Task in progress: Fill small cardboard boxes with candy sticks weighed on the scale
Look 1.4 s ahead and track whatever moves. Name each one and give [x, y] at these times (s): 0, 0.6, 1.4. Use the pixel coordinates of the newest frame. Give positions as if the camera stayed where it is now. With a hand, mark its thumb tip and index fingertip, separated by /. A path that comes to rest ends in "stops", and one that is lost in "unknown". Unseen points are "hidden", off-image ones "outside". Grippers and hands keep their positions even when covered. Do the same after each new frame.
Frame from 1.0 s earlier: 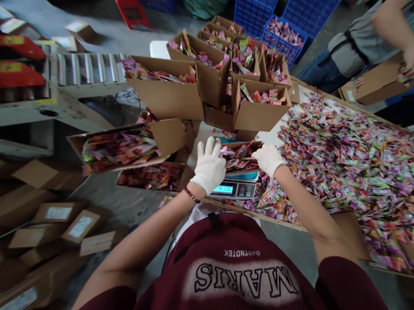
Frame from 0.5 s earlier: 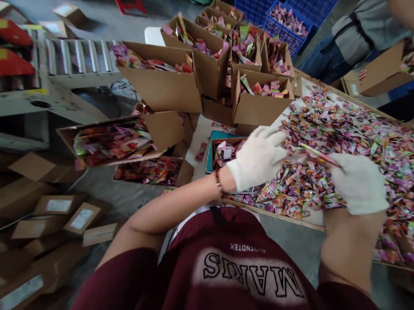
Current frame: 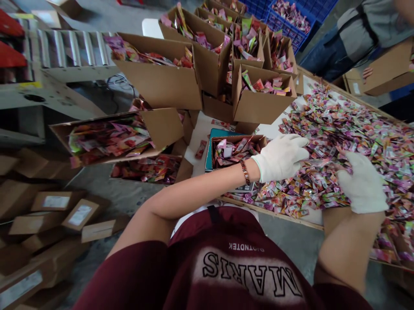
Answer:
left hand: [299, 161]/[298, 162] [205, 165]/[206, 158] [213, 152]/[206, 141]
right hand: [336, 165]/[337, 151] [280, 173]/[277, 169] [267, 151]/[255, 148]

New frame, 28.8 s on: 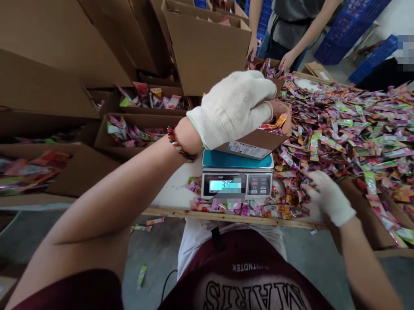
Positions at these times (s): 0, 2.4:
small cardboard box of candy: [265, 72] [251, 125]
right hand: [305, 184]/[301, 175] [268, 131]/[262, 119]

